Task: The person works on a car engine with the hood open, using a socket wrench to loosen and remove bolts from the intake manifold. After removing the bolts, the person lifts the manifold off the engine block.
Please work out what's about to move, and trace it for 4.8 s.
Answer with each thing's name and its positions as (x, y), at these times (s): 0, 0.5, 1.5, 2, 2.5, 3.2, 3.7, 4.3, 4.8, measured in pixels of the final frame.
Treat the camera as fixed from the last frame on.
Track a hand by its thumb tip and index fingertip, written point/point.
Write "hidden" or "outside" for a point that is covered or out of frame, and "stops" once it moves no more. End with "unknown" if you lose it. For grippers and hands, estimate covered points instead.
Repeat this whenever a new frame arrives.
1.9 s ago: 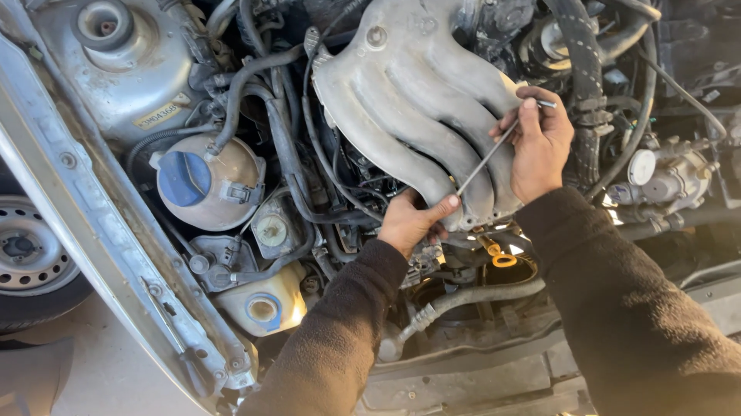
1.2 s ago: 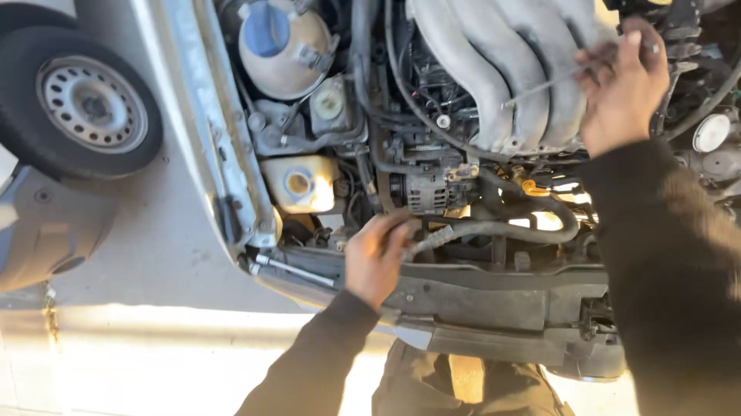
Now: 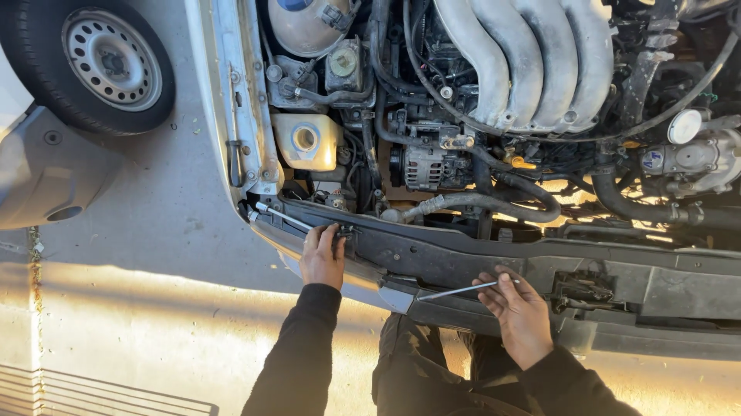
long silver hex key wrench: (465, 289) (362, 225) hidden hidden hidden hidden hidden hidden hidden
silver intake manifold: (530, 52) (530, 52) (530, 52) (505, 17) (507, 25) (502, 26) (515, 20) (508, 15) (515, 11)
left hand: (344, 238)/(337, 227) (341, 249)/(337, 249) (390, 115)/(377, 116) (487, 52)/(471, 67) (482, 50)/(473, 64) (484, 39)/(471, 58) (497, 38)/(490, 42) (489, 41)/(481, 46) (490, 40)/(477, 48)
right hand: (506, 277)/(496, 270) (395, 231)/(395, 211) (589, 118)/(626, 95) (583, 92)/(604, 76) (589, 91)/(611, 68) (511, 163)/(530, 134) (599, 121)/(589, 127) (582, 123)/(569, 133) (593, 123)/(578, 131)

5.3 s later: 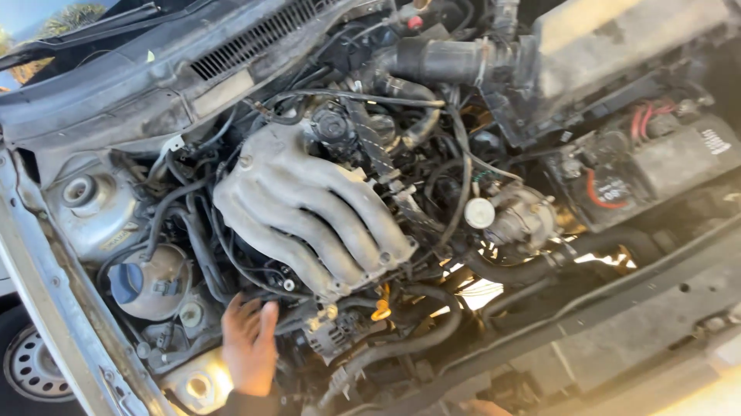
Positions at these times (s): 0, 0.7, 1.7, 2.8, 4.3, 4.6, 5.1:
black-handled screwdriver: (149, 413) (160, 400) hidden (386, 55) hidden hidden hidden
left hand: (269, 310)/(242, 298) outside unknown
right hand: (470, 415)/(469, 394) (500, 337)/(517, 325) (479, 348)/(495, 320) (499, 331)/(515, 303) (503, 330)/(516, 307) stops

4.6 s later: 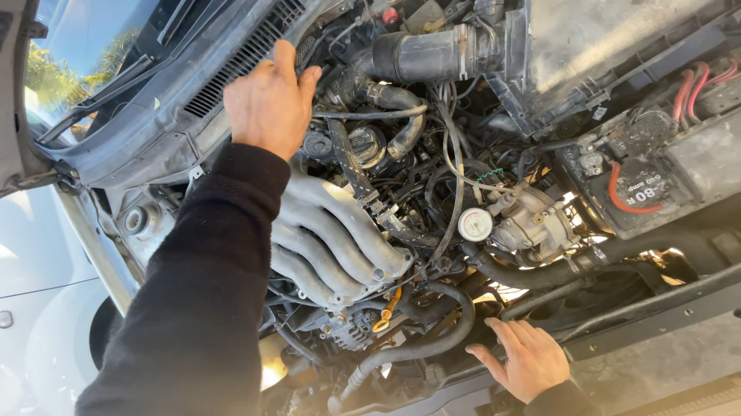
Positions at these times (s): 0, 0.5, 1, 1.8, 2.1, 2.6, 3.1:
black-handled screwdriver: hidden hidden hidden (271, 384) outside (194, 412) hidden
left hand: (318, 75)/(293, 66) (318, 76)/(291, 73) (323, 95)/(294, 99) (279, 415)/(284, 404) outside outside (283, 336)/(283, 323)
right hand: (473, 347)/(491, 320) (475, 345)/(492, 317) (473, 344)/(491, 315) (497, 317)/(516, 298) (533, 294)/(554, 282) (512, 313)/(533, 304) (403, 298)/(414, 268)

